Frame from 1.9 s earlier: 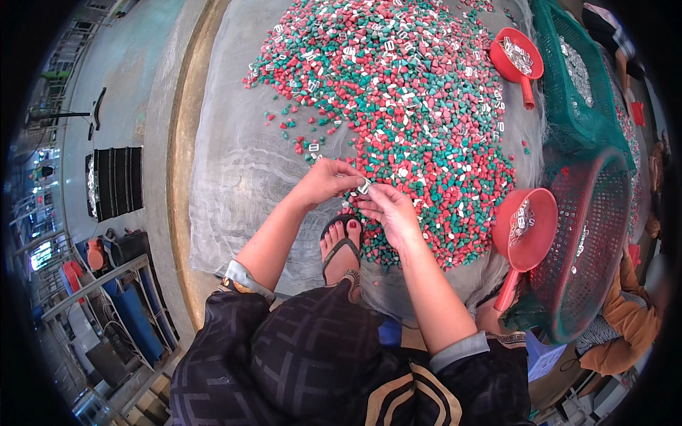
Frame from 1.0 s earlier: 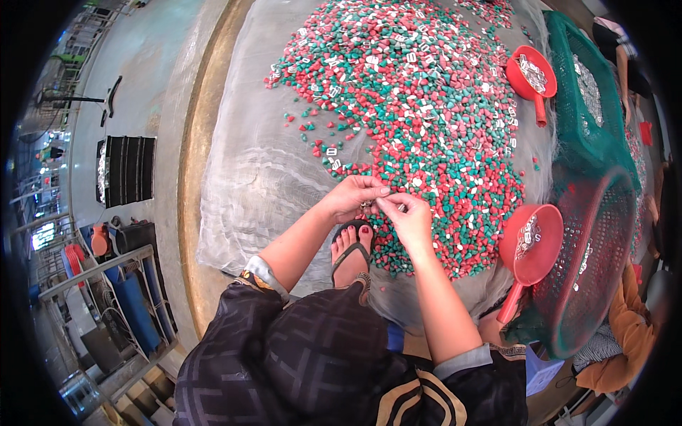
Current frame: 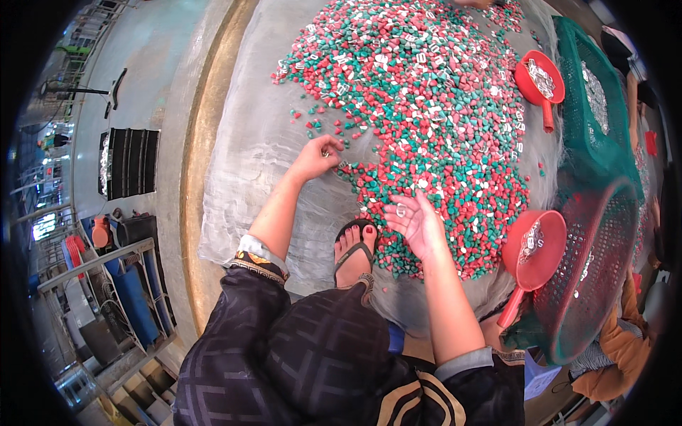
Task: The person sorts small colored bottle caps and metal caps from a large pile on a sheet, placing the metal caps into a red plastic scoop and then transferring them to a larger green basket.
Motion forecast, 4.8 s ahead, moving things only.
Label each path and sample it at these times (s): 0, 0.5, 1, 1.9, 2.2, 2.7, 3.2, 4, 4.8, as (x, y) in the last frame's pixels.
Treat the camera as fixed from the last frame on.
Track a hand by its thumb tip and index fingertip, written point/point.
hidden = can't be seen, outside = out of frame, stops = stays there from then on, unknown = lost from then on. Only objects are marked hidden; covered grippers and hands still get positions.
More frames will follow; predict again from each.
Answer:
handful of metal buckles: (326, 152) (342, 172) (358, 193) (400, 195) (417, 196) hidden hidden hidden hidden
small metal buckle: (368, 181) (406, 223) hidden hidden hidden hidden hidden hidden hidden
left hand: (338, 159)/(336, 156) (387, 184)/(387, 179) (359, 202)/(361, 194) (415, 205)/(417, 202) (435, 184)/(439, 187) (531, 44)/(532, 58) (422, 179)/(416, 163) (391, 182)/(390, 176) (417, 203)/(419, 195)
right hand: (419, 191)/(394, 198) (426, 189)/(402, 199) (612, 252)/(612, 253) (496, 200)/(495, 191) (550, 227)/(550, 226) (547, 217)/(547, 216) (531, 207)/(530, 204) (406, 229)/(406, 216) (426, 205)/(431, 199)

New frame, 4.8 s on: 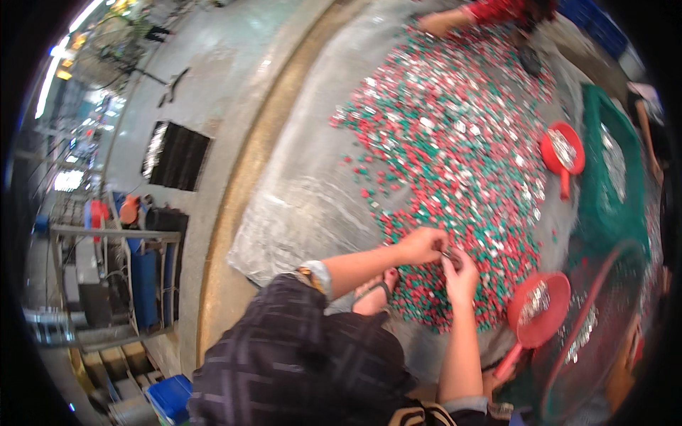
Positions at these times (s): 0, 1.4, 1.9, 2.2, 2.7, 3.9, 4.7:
left hand: (438, 255)/(441, 248) (441, 285)/(460, 275) (450, 286)/(469, 281) (517, 215)/(526, 211) (463, 224)/(469, 217) (458, 199)/(459, 194) (463, 194)/(463, 188)
right hand: (446, 258)/(451, 253) (589, 332)/(590, 334) (494, 241)/(511, 228) (483, 252)/(494, 243) (484, 253)/(495, 247) (499, 216)/(502, 216) (478, 213)/(483, 213)

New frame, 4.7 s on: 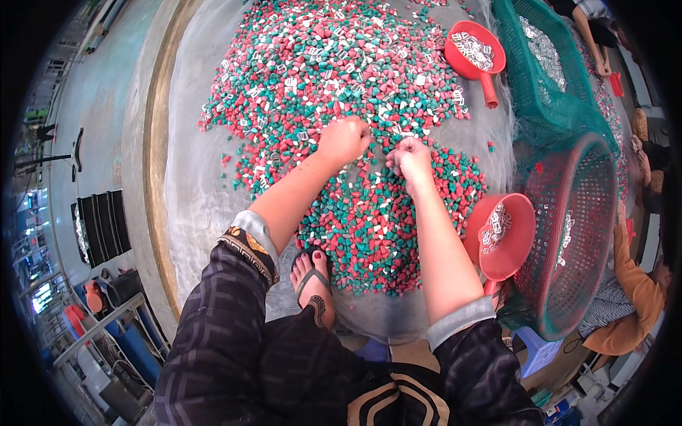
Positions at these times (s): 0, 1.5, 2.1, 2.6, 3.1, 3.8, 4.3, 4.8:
handful of metal buckles: hidden (349, 165) (383, 171) (415, 182) (446, 194) hidden hidden hidden
handful of metal buckles: (395, 160) (517, 217) hidden hidden hidden hidden hidden hidden
left hand: (366, 140)/(364, 133) (348, 148)/(353, 153) (382, 167)/(378, 169) (467, 72)/(469, 74) (446, 200)/(467, 170) (306, 134)/(304, 126) (320, 156)/(319, 154) (320, 199)/(315, 190)
right hand: (392, 154)/(397, 153) (538, 204)/(519, 198) (497, 197)/(499, 193) (456, 198)/(460, 192) (451, 194)/(451, 193) (561, 234)/(567, 233) (382, 208)/(379, 202) (371, 217)/(364, 227)

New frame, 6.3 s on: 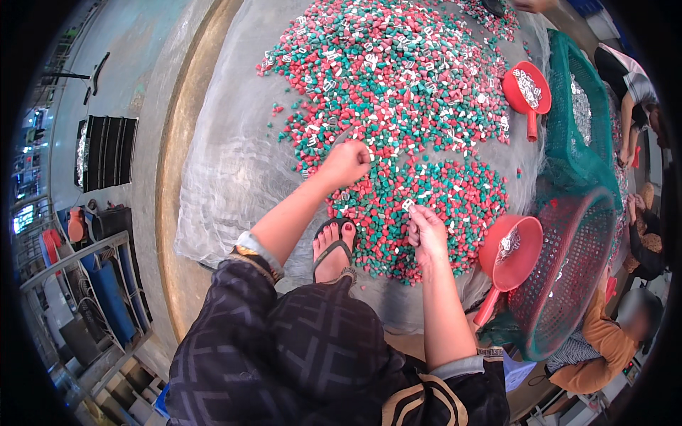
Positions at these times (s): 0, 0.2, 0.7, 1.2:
handful of metal buckles: (410, 209) (410, 210) (416, 213) (408, 228)
left hand: (364, 169)/(364, 163) (346, 193)/(347, 188) (298, 176)/(297, 175) (307, 182)/(299, 177)

